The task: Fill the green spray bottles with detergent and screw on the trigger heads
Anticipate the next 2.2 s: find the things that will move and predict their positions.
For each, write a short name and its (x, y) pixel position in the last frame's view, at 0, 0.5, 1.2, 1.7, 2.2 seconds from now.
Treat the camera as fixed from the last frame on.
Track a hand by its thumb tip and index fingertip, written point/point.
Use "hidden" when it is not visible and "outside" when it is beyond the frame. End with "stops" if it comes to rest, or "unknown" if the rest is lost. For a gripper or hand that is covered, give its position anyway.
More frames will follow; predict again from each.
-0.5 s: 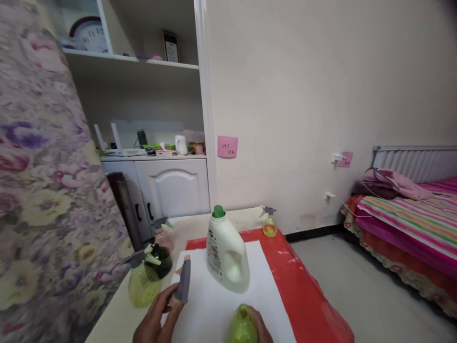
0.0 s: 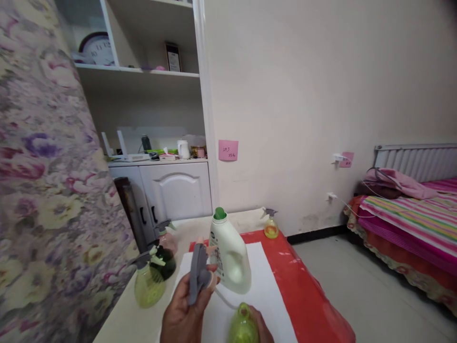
gray trigger spray head with pink nozzle: (197, 272) (238, 286) (237, 293) stops
left hand: (212, 279)/(207, 267) (244, 301)/(241, 284) (245, 309)/(241, 296) unknown

